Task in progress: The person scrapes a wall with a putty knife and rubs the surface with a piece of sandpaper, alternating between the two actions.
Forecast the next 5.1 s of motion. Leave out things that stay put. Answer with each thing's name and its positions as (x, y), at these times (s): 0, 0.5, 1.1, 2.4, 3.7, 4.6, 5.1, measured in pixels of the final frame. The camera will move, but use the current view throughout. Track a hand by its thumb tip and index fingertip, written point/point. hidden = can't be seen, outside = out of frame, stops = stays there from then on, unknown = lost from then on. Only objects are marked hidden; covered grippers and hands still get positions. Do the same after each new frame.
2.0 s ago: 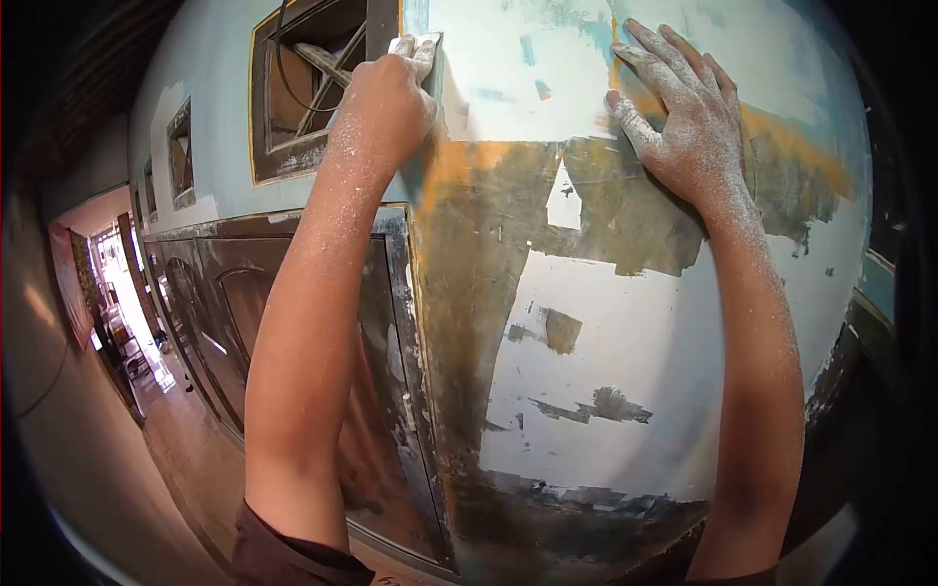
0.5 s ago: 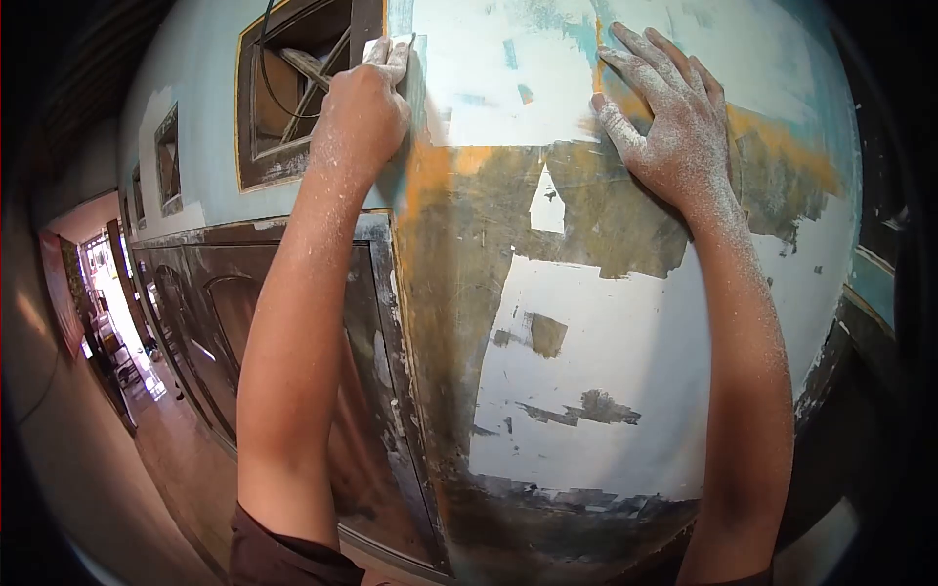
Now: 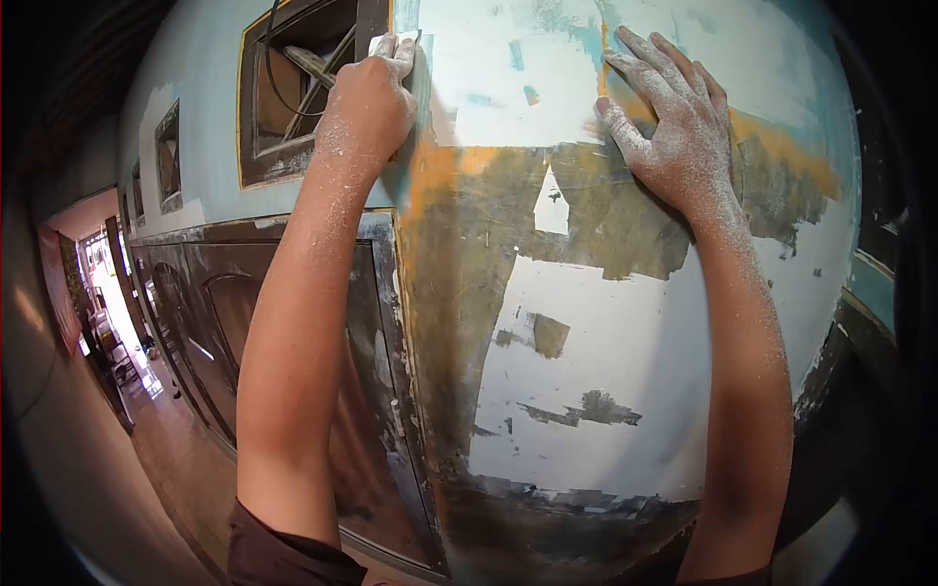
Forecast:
folded white sandpaper: (394, 45) (395, 40) (396, 34) (401, 2) outside (421, 173) (419, 158)
left hand: (392, 88)/(399, 71) (395, 85)/(401, 64) (400, 79)/(398, 61) (392, 38)/(404, 19) (414, 8)/outside (422, 218)/(436, 171) (413, 215)/(431, 161)

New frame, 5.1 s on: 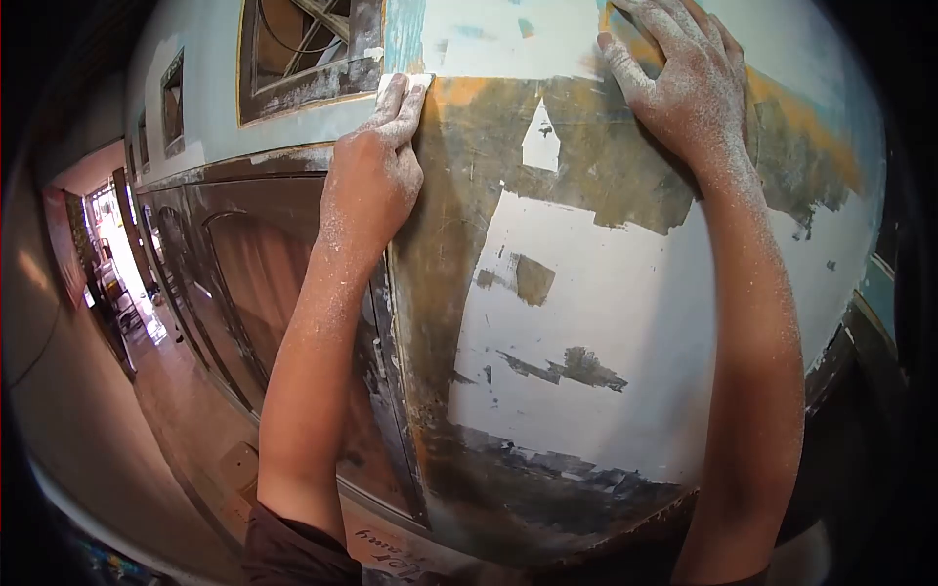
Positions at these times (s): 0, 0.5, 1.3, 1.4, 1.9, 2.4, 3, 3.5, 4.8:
folded white sandpaper: (405, 88) (406, 79) (413, 86) (414, 91) (420, 87) (424, 80) (428, 80) (435, 80) (458, 89)
left hand: (396, 144)/(417, 92) (400, 137)/(422, 88) (407, 151)/(428, 103) (407, 152)/(429, 105) (415, 148)/(436, 96) (412, 149)/(433, 116) (418, 145)/(442, 92) (425, 150)/(448, 100) (453, 159)/(464, 135)

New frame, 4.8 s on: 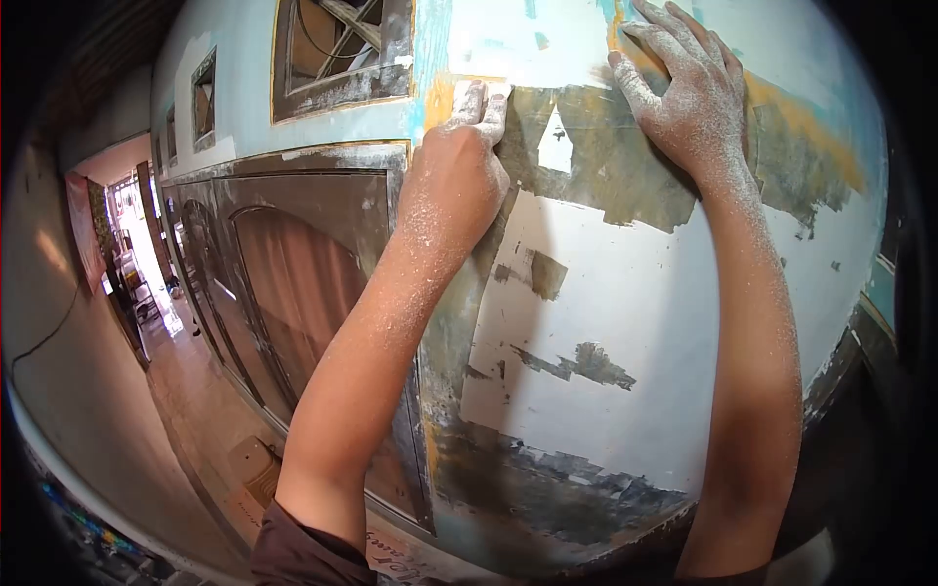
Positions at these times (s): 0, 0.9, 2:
folded white sandpaper: (481, 95) (494, 95) (511, 94)
left hand: (474, 159)/(485, 138) (490, 157)/(495, 143) (507, 163)/(505, 159)
right hand: (625, 65)/(635, 22) (630, 68)/(638, 26) (687, 77)/(661, 32)

